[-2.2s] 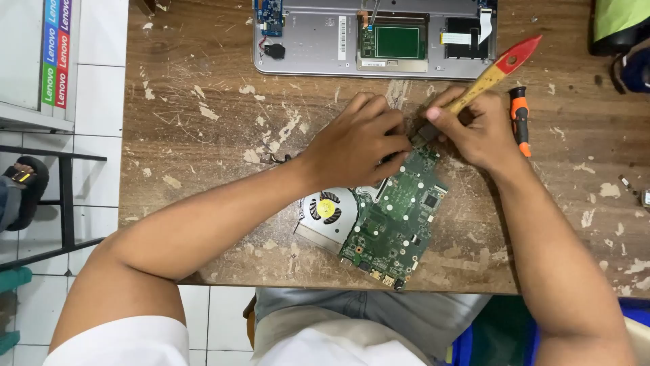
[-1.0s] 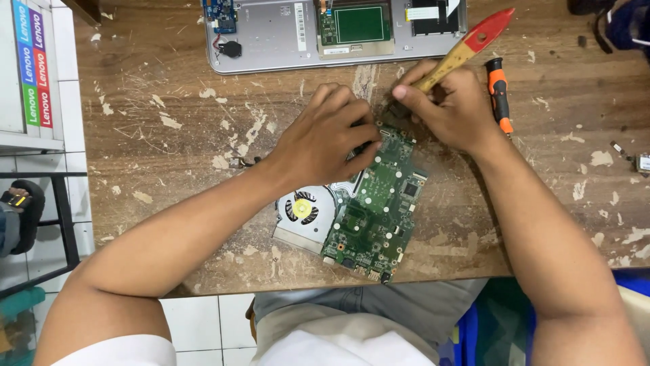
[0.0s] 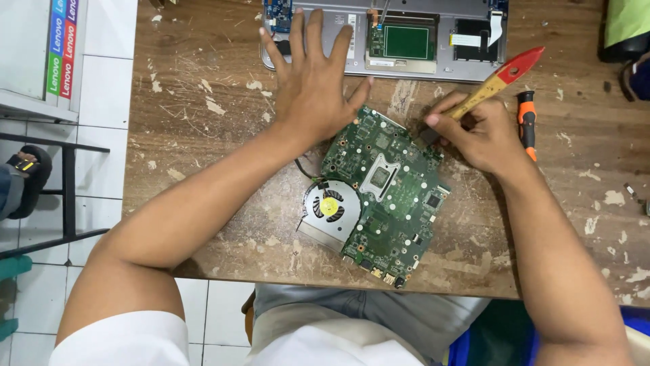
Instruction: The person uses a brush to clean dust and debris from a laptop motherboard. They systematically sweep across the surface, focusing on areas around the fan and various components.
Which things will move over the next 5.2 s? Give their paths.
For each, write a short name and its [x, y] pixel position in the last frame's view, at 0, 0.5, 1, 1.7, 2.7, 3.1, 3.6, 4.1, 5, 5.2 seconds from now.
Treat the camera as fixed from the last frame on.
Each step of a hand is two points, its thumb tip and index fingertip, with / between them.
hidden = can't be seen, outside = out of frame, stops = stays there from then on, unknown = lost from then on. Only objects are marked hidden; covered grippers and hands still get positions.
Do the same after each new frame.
wooden brush with red-tipped handle: [482, 96] [484, 92] [484, 93] [441, 125] [395, 70] [374, 44] [401, 93] [412, 90] [464, 90] [482, 92]
silver open laptop chassis: [385, 37] [394, 38] [415, 37] stops
left hand: [372, 79]/[346, 24] [368, 84]/[356, 49] [375, 101]/[370, 75] [429, 141]/[437, 120] [391, 51]/[388, 40] [389, 40]/[379, 39] [411, 107]/[406, 90] [416, 124]/[409, 109] [411, 129]/[411, 126] [409, 135]/[412, 130]
right hand: [429, 121]/[429, 123] [430, 118]/[432, 122] [431, 119]/[432, 122] [415, 140]/[414, 135] [421, 130]/[412, 122] [423, 128]/[414, 115] [406, 145]/[408, 118] [409, 137]/[414, 127] [432, 116]/[452, 114] [441, 131]/[448, 117]

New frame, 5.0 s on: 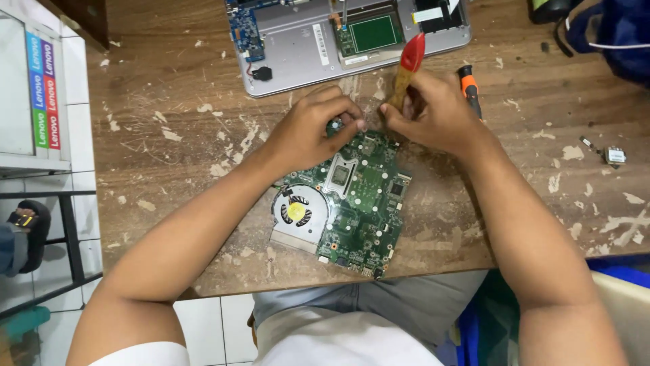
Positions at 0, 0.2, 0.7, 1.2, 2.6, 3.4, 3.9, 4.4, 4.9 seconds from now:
wooden brush with red-tipped handle: [403, 79] [414, 79] [406, 90] [417, 81] [408, 98] [415, 86] [408, 79] [411, 86] [419, 78]
left hand: [358, 125]/[358, 123] [359, 131]/[359, 126] [358, 133]/[359, 126] [357, 138]/[362, 132] [363, 146]/[365, 133] [364, 146]/[363, 138] [361, 143]/[351, 138] stops
right hand: [380, 109]/[397, 103] [386, 123]/[387, 108] [383, 110]/[387, 105] [382, 117]/[389, 103] [380, 125]/[380, 119] [371, 113]/[377, 109] [375, 110]/[379, 104] [379, 103]/[382, 104] [377, 100]/[383, 96]

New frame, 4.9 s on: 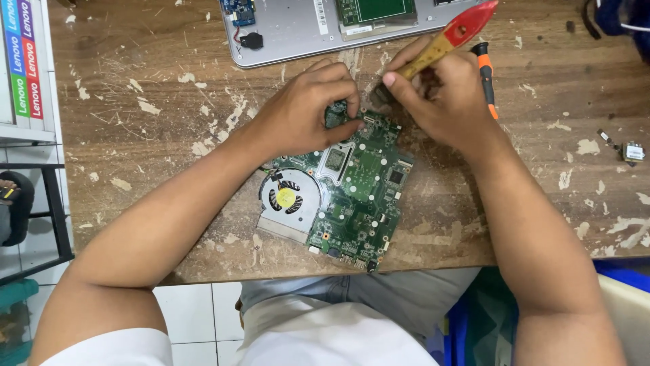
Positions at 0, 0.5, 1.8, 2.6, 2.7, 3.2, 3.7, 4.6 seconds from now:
wooden brush with red-tipped handle: [433, 54] [419, 69] [400, 90] [409, 81] [412, 79] [408, 82] [403, 85] [409, 76]
left hand: [361, 125]/[348, 120] [352, 122]/[345, 117] [346, 107]/[349, 110] outside outside outside/[541, 362] outside [333, 102]/[356, 98]
right hand: [383, 78]/[390, 72] [372, 104]/[376, 93] [364, 121]/[361, 113] [371, 106]/[372, 98] [374, 106]/[373, 98] [373, 110]/[371, 103] [372, 112]/[371, 104] [377, 105]/[377, 100]

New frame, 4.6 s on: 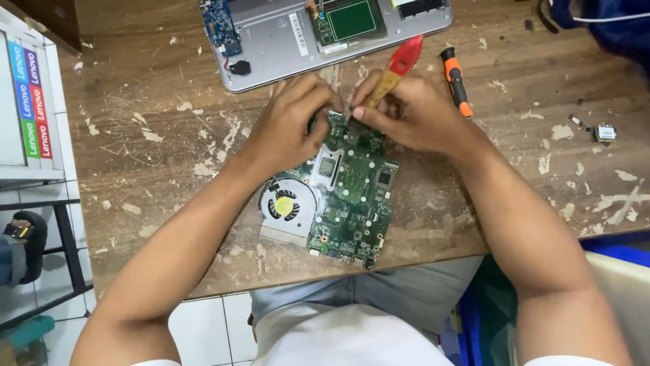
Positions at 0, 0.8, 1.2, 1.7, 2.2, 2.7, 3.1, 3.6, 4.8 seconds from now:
wooden brush with red-tipped handle: [384, 86] [373, 109] [375, 102] [399, 83] [406, 83] [400, 96] [395, 102] [391, 111] [403, 77]
left hand: [318, 116]/[338, 110] [332, 118]/[340, 117] [329, 118]/[343, 115] [351, 143]/[349, 118] [352, 144]/[349, 119] [353, 144]/[348, 120] [352, 141]/[346, 120] [354, 138]/[349, 119] [351, 128]/[348, 117]
right hand: [358, 115]/[358, 110] [343, 138]/[341, 130] [347, 129]/[350, 128] [380, 97]/[383, 97] [374, 111]/[376, 103] [374, 131]/[373, 123] [378, 119]/[380, 115] [369, 143]/[370, 140] [361, 104]/[367, 94]

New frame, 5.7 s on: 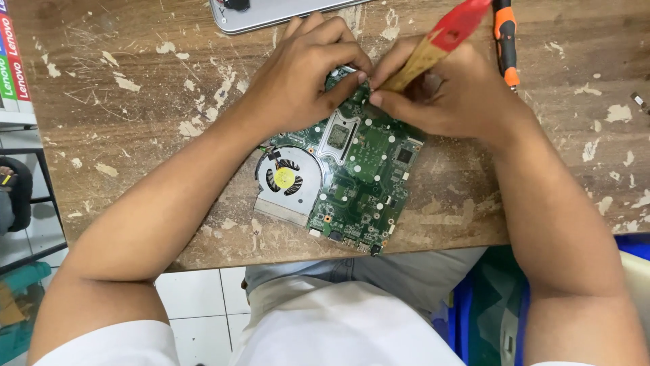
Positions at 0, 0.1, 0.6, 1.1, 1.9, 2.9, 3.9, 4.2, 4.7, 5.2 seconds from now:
wooden brush with red-tipped handle: [424, 57] [412, 59] [414, 73] [462, 91] [444, 78] [457, 72] [458, 40] [446, 45] [454, 36] [463, 27]
left hand: [366, 84]/[365, 77] [365, 82]/[363, 75] [365, 84]/[363, 77] [363, 83]/[361, 79] [361, 86]/[363, 75] [364, 85]/[363, 75] [366, 85]/[365, 73] [365, 87]/[366, 75] [372, 116]/[361, 69] [355, 80]/[325, 60]
right hand: [372, 98]/[373, 90] [369, 94]/[368, 91] [388, 93]/[389, 89] [406, 103]/[403, 107] [377, 103]/[405, 105] [385, 124]/[394, 116] [390, 53]/[412, 49] [372, 84]/[386, 84] [387, 47]/[408, 47] [389, 57]/[407, 55]

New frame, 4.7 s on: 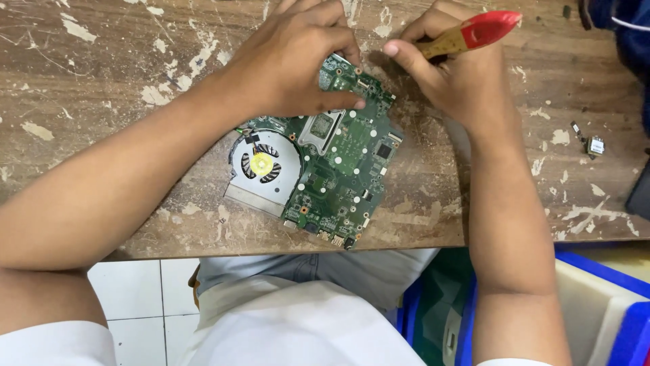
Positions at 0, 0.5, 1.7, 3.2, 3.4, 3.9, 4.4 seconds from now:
wooden brush with red-tipped handle: [447, 45] [458, 37] [399, 82] [405, 85] [361, 131] [435, 56] [419, 66]
left hand: [359, 112]/[354, 63] [345, 73]/[318, 48] stops
right hand: [383, 45]/[402, 48] [385, 55]/[402, 55] [340, 108]/[345, 101] [340, 98]/[348, 88] [321, 172]/[323, 163] [364, 68]/[380, 63] [359, 86]/[374, 82]

